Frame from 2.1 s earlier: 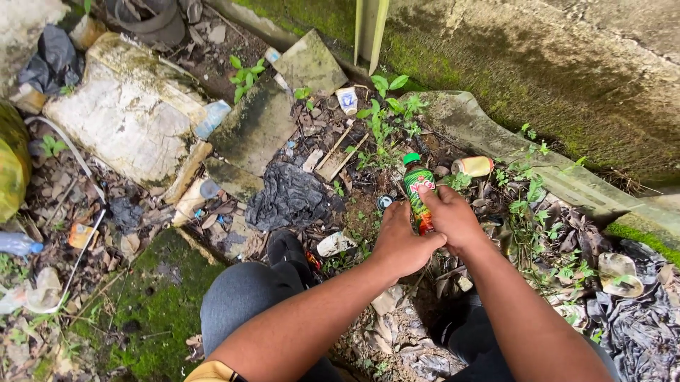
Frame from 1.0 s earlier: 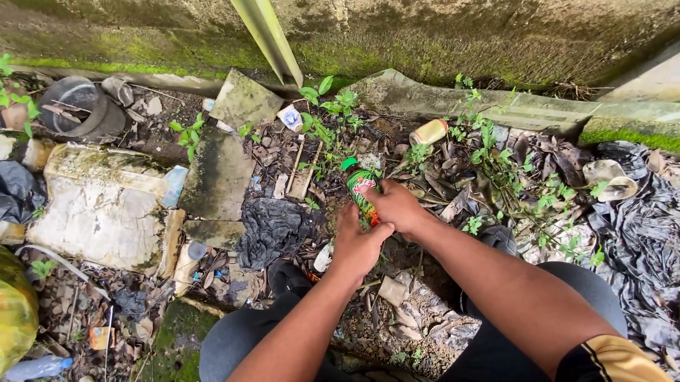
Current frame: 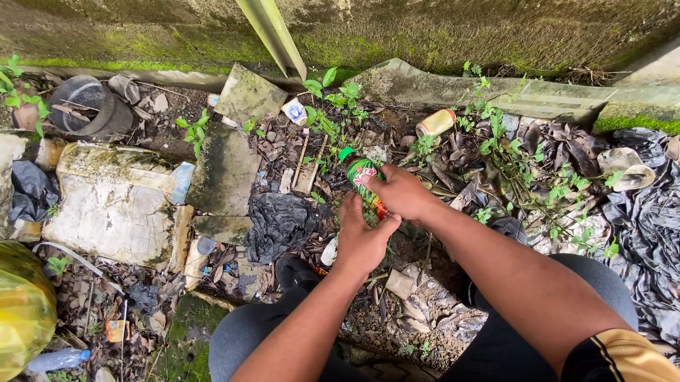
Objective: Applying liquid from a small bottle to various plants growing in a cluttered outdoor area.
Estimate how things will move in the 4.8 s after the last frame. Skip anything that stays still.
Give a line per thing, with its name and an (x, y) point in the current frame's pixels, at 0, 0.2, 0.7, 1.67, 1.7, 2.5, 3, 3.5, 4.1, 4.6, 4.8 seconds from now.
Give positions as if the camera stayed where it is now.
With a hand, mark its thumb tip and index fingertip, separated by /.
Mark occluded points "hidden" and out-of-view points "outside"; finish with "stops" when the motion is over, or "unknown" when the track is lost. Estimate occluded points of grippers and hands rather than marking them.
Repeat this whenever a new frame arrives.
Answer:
small plastic bottle with green cap and green-red label: (367, 184) (365, 184) (364, 183) (367, 179) (365, 180) (366, 199) (365, 198) (355, 187) (355, 187) (367, 183) (391, 180)
left hand: (399, 222)/(357, 200) (397, 221)/(354, 199) (398, 220)/(354, 198) (398, 217)/(354, 193) (393, 212)/(355, 194) (367, 187)/(377, 207) (364, 189)/(374, 204) (361, 186)/(357, 186) (375, 185)/(363, 191) (369, 178)/(359, 184) (399, 183)/(386, 173)
right hand: (369, 175)/(381, 185) (368, 172)/(379, 183) (366, 174)/(379, 181) (369, 169)/(381, 179) (368, 171)/(380, 181) (377, 194)/(374, 205) (376, 193)/(372, 202) (361, 192)/(357, 179) (364, 205)/(359, 181) (395, 218)/(381, 163) (409, 208)/(389, 160)

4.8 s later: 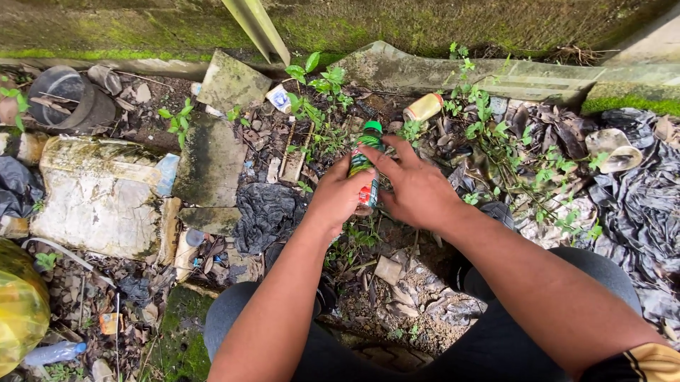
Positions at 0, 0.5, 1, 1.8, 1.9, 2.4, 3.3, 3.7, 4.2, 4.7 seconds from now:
small plastic bottle with green cap and green-red label: (367, 167) (448, 113) (590, 49) (592, 51) (592, 52) (599, 52) (603, 51) (585, 54) (593, 52) (612, 49)
left hand: (374, 169)/(363, 159) (383, 152)/(376, 126) (355, 144)/(368, 130) stops
right hand: (386, 194)/(364, 146) (434, 124)/(438, 79) (547, 57)/(619, 47) (545, 56)/(589, 61) (543, 60)/(591, 63) (552, 57)/(619, 56) (551, 62)/(613, 56) (534, 65)/(579, 61) (546, 51)/(600, 38) (567, 41)/(612, 26)

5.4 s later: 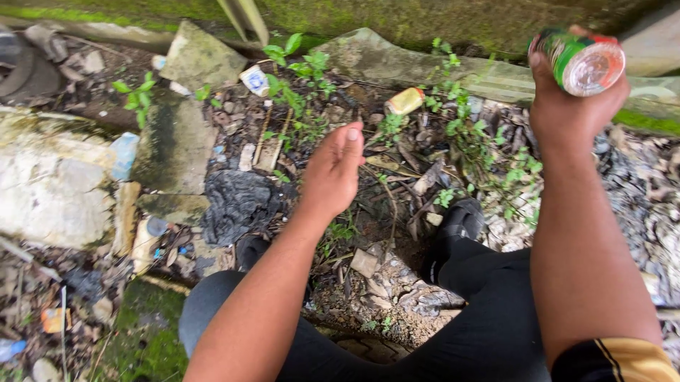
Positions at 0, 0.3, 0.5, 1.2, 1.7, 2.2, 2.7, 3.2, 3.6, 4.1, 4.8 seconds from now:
small plastic bottle with green cap and green-red label: (576, 60) (461, 106) (446, 114) (459, 114) (449, 121) (457, 117) (443, 122) (385, 160) (351, 166) (347, 167) (339, 185)
left hand: (352, 135)/(363, 124) (351, 134)/(362, 124) (345, 134)/(359, 122) (343, 134)/(356, 123) (341, 134)/(357, 122) (342, 136)/(359, 124) (347, 136)/(361, 126) (376, 148)/(374, 154) (357, 171)/(337, 156) (282, 167)/(271, 137) (54, 165)/(89, 136)
right hand: (533, 54)/(572, 43) (432, 106)/(452, 88) (419, 114)/(436, 89) (428, 117)/(445, 91) (419, 124)/(434, 97) (425, 120)/(441, 95) (413, 127)/(430, 99) (386, 165)/(376, 139) (365, 170)/(340, 145) (330, 184)/(339, 169) (324, 192)/(344, 186)

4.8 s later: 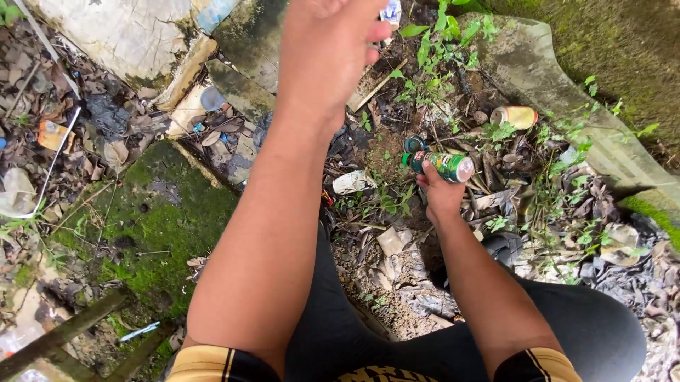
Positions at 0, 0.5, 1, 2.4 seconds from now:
small plastic bottle with green cap and green-red label: (440, 164) (432, 167) (425, 163) (419, 162)
left hand: outside outside outside (432, 104)/(423, 53)
right hand: (425, 163)/(439, 167) (417, 166)/(428, 162) (409, 166)/(423, 159) (400, 167)/(414, 158)

